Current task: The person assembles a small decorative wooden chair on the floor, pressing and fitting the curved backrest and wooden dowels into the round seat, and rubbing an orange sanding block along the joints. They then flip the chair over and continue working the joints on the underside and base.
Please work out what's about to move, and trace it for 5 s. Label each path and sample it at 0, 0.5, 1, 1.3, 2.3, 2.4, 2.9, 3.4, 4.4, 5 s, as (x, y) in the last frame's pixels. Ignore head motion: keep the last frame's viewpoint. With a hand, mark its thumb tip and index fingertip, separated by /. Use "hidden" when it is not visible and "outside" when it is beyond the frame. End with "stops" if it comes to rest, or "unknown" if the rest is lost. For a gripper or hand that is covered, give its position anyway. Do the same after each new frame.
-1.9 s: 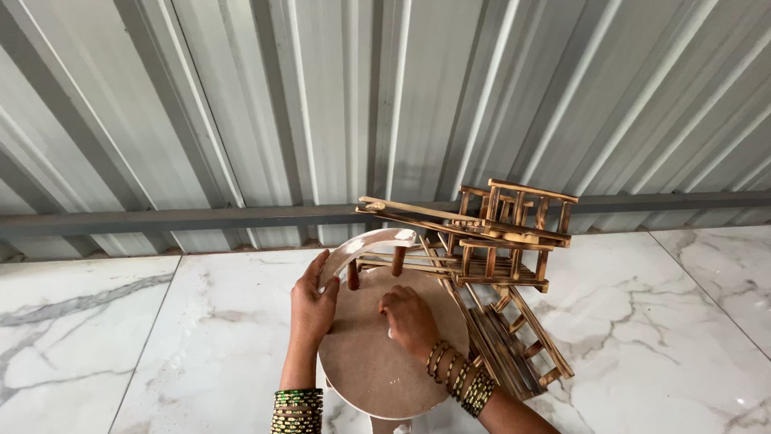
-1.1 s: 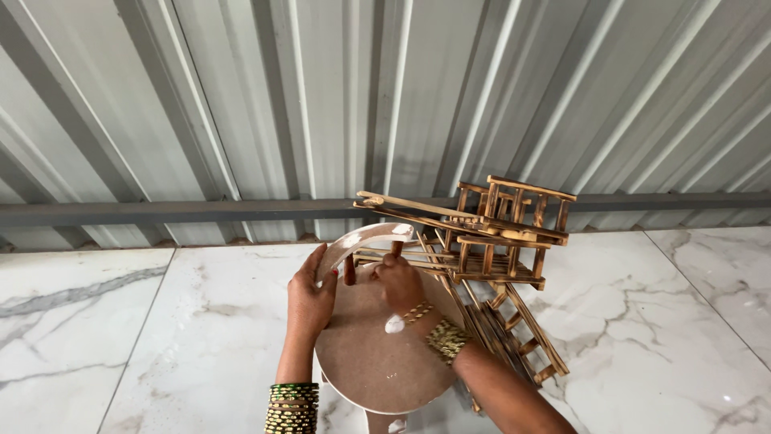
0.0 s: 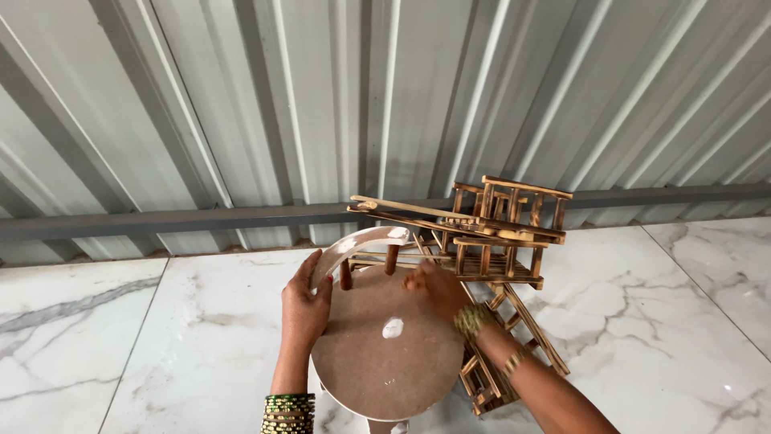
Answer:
small orange sanding block: (410, 285) (422, 295) (405, 295) (376, 371) (376, 336) (395, 299) (387, 328) (395, 326) (393, 285) (347, 308)
right hand: (412, 281)/(414, 284) (425, 301)/(418, 293) (405, 305)/(400, 301) (399, 328)/(390, 326) (389, 337)/(387, 335) (394, 329)/(391, 323) (395, 319)/(397, 318) (399, 321)/(396, 323) (392, 299)/(394, 301) (360, 319)/(356, 322)

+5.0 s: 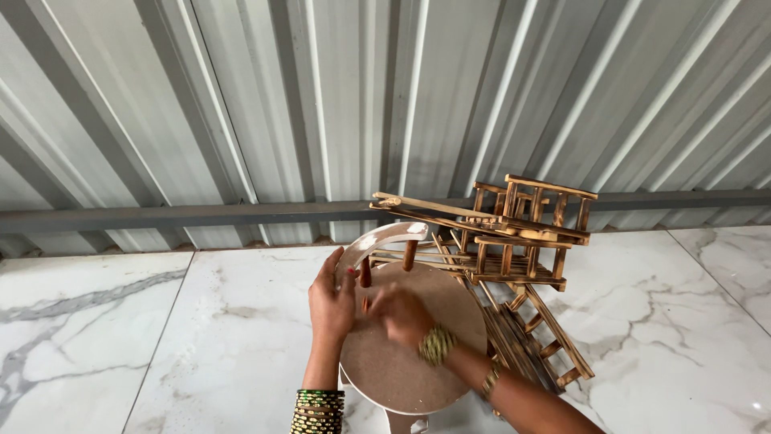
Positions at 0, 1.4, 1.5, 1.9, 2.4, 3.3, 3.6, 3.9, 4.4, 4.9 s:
small orange sanding block: (366, 305) (344, 253) (353, 246) (388, 218) (365, 229) (358, 236) (355, 234) (405, 216) (389, 215) (384, 219)
left hand: (350, 273)/(340, 251) (307, 283)/(340, 261) (303, 287)/(338, 262) (338, 260)/(345, 250) (319, 238)/(350, 235) (353, 287)/(357, 252) (346, 290)/(355, 252) (351, 289)/(331, 257) (359, 284)/(328, 244) (357, 277)/(332, 238)
right hand: (378, 316)/(375, 319) (358, 262)/(350, 260) (344, 299)/(337, 301) (386, 225)/(377, 227) (375, 238)/(372, 240) (378, 239)/(374, 241) (369, 241)/(362, 243) (406, 224)/(403, 226) (387, 228)/(386, 230) (397, 231)/(390, 228)

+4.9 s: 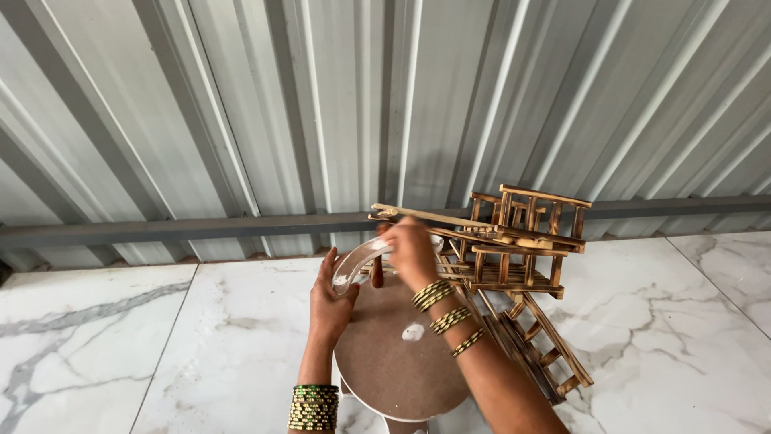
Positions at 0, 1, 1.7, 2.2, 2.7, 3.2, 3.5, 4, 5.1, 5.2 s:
small orange sanding block: (383, 229) (360, 244) hidden hidden hidden (419, 275) (409, 264) (413, 281) (364, 275) (364, 280)
left hand: (356, 287)/(332, 248) (354, 287)/(334, 247) (355, 288)/(335, 249) (354, 287)/(337, 254) (353, 289)/(343, 253) (349, 299)/(334, 262) (351, 303)/(336, 264) (353, 302)/(339, 263) stops
right hand: (396, 241)/(389, 239) (373, 251)/(364, 254) (425, 233)/(420, 231) (364, 267)/(355, 266) (351, 267)/(345, 263) (425, 259)/(427, 248) (421, 258)/(426, 248) (416, 270)/(426, 264) (367, 267)/(374, 270) (369, 268)/(378, 270)

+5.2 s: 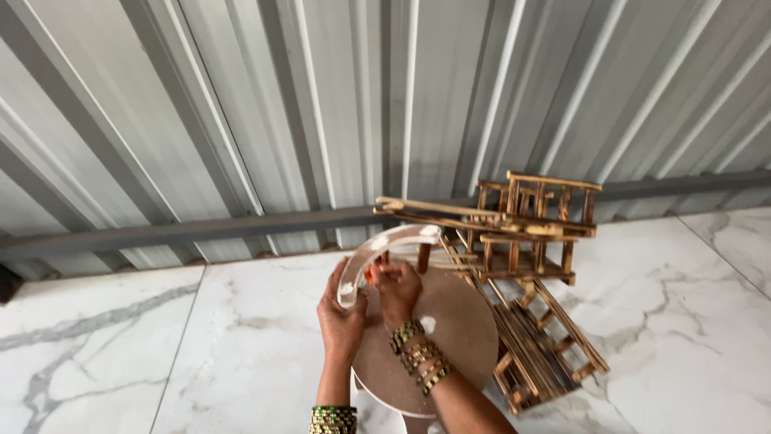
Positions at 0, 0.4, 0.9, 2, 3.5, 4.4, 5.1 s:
small orange sanding block: (372, 275) (377, 276) hidden (354, 394) (419, 275) (408, 297) (405, 303)
left hand: (366, 294)/(347, 257) (364, 293)/(348, 257) (349, 283)/(342, 257) (347, 285)/(343, 261) (340, 283)/(338, 263) (338, 297)/(329, 281) (393, 297)/(367, 271)
right hand: (377, 263)/(385, 264) (379, 275)/(385, 268) (358, 308)/(355, 298) (364, 398)/(364, 404) (425, 276)/(420, 276) (419, 305)/(411, 304) (401, 292)/(411, 297)

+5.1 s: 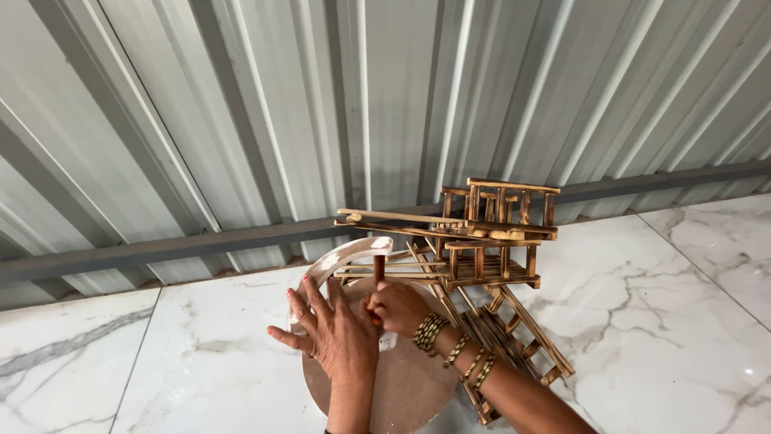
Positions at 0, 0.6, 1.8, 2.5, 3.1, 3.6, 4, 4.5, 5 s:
small orange sanding block: (373, 315) (356, 261) (318, 270) (342, 247) (347, 278) (352, 289) (303, 287) (324, 297) (326, 317)
left hand: (359, 310)/(330, 285) (452, 373)/(441, 310) (313, 317)/(302, 278) (303, 305)/(303, 277) (304, 305)/(311, 278) stops
right hand: (370, 304)/(380, 308) (374, 259)/(361, 250) (334, 277)/(323, 275) (353, 257)/(343, 256) (348, 277)/(352, 274) (347, 284)/(350, 284) (312, 295)/(306, 294) (332, 318)/(322, 306) (326, 338)/(324, 310)

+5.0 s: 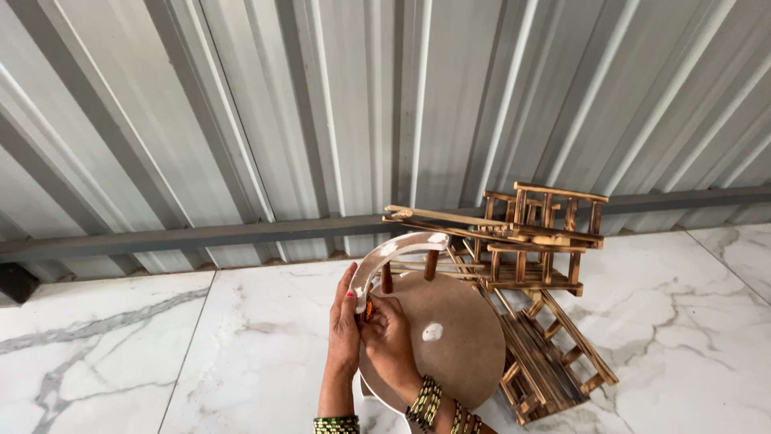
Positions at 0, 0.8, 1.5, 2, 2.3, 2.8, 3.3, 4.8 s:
small orange sanding block: (367, 309) (389, 274) (372, 321) (400, 307) (389, 315) (367, 330) (400, 307) (397, 338)
left hand: (349, 289)/(354, 265) (346, 286)/(365, 272) (345, 282)/(366, 279) (341, 287)/(367, 285) (341, 289)/(362, 282) stops
right hand: (367, 328)/(366, 301) (390, 273)/(397, 262) (388, 341)/(374, 341) (403, 306)/(402, 289) (398, 312)/(391, 296) (373, 332)/(364, 306) (395, 305)/(402, 276) (386, 421)/(387, 346)

